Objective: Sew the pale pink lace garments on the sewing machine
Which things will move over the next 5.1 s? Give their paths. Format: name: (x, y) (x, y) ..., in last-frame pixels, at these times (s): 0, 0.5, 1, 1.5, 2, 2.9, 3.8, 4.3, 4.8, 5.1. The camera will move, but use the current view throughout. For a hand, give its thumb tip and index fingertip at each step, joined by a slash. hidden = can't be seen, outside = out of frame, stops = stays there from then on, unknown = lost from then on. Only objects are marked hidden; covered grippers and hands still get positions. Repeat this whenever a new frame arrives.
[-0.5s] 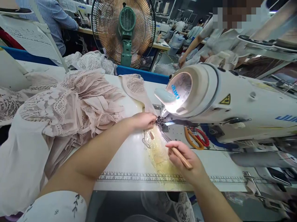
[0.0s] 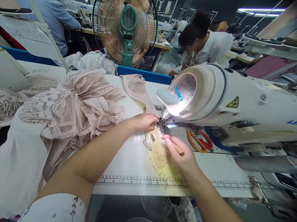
wooden-handled awl: (175, 146) (169, 154) (168, 155) (169, 154) (170, 155) (174, 158) (170, 155) (175, 140) (168, 133) (167, 131)
pale pink lace garment: (138, 91) (138, 90) (138, 90) (137, 91) (136, 91) (136, 90) (137, 89) (135, 91) (134, 92) (132, 93)
left hand: (152, 129)/(152, 127) (153, 128)/(156, 128) (153, 129)/(156, 132) (151, 131)/(156, 131) (152, 127)/(155, 124) (152, 128)/(155, 124) (154, 133)/(157, 122) (153, 134)/(157, 123) (153, 135)/(156, 126) (151, 135)/(156, 127)
right hand: (167, 140)/(162, 141) (165, 146)/(160, 147) (165, 148)/(161, 149) (167, 150)/(166, 154) (169, 152)/(165, 154) (165, 149)/(161, 149) (165, 148)/(161, 150) (163, 135)/(166, 141) (156, 131)/(164, 140) (156, 130)/(162, 136)

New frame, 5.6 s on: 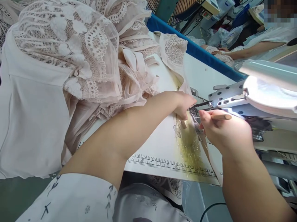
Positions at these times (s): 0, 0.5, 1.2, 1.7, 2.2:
wooden-handled awl: (216, 117) (232, 151) outside (277, 178) (263, 165)
pale pink lace garment: (174, 57) (176, 54) (186, 58) (178, 57) (174, 56)
left hand: (183, 120)/(187, 110) (185, 119)/(187, 106) (190, 109)/(190, 96) (187, 101)/(185, 90) (189, 95)/(189, 83)
right hand: (200, 114)/(204, 125) (208, 141)/(203, 136) (240, 176)/(235, 168) unknown

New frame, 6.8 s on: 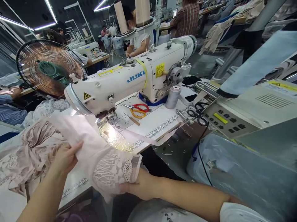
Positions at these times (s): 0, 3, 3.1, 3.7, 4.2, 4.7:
pale pink lace garment: (102, 159) (118, 155) (121, 155) (112, 150) (109, 149) (109, 148)
left hand: (84, 143)/(81, 141) (114, 142)/(114, 138) (115, 142)/(114, 137) (112, 139)/(114, 136) (109, 136)/(113, 136) (109, 135)/(112, 134)

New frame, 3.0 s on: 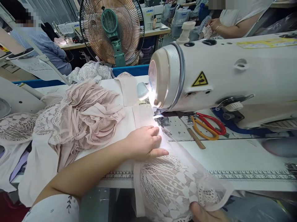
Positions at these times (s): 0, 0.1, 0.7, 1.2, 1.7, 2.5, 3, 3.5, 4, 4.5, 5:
pale pink lace garment: (165, 173) (165, 172) (160, 163) (157, 158) (155, 155) (153, 153) (151, 152) (150, 151) (149, 153) (140, 153) (138, 159)
pale pink elastic strip: (210, 173) (210, 173) (210, 173) (210, 173) (210, 173) (210, 173) (210, 173) (210, 173) (210, 173) (210, 173) (172, 137)
left hand: (168, 154)/(159, 141) (168, 155)/(159, 141) (166, 149)/(160, 139) (164, 143)/(159, 138) (163, 140)/(158, 135) (161, 139)/(157, 129) (160, 137)/(158, 129) (161, 139)/(156, 124) (163, 137)/(156, 124) (158, 140)/(154, 122) (153, 144)/(159, 137)

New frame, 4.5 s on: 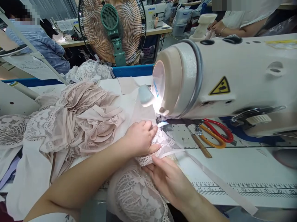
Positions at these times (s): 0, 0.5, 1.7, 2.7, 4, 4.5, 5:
pale pink lace garment: (142, 163) (138, 168) (149, 164) (157, 146) (157, 146) (157, 146) (152, 169)
pale pink elastic strip: (218, 181) (174, 144) (230, 169) (258, 183) (262, 183) (245, 168) (240, 166)
left hand: (160, 147)/(156, 127) (155, 151)/(161, 144) (159, 144)/(163, 141) (247, 179)/(240, 178) (252, 178)/(241, 179) (244, 161)/(237, 156) (158, 157)/(153, 141)
right hand: (152, 156)/(141, 151) (179, 158)/(171, 154) outside unknown

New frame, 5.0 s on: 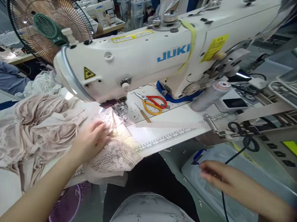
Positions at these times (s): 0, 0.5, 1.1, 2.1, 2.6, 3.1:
pale pink lace garment: (108, 148) (109, 155) (103, 152) (101, 144) (100, 141) (100, 139)
pale pink elastic strip: (174, 125) (174, 125) (169, 125) (168, 128) (145, 135) (145, 137)
left hand: (109, 137)/(107, 127) (113, 137)/(113, 129) (109, 138)/(112, 136) (110, 129)/(116, 123) (110, 126)/(115, 119) (109, 124)/(114, 117)
right hand: (200, 169)/(201, 171) (125, 144)/(123, 141) (119, 133)/(119, 131) (117, 126)/(118, 125) (122, 120)/(123, 123) (123, 119)/(124, 122)

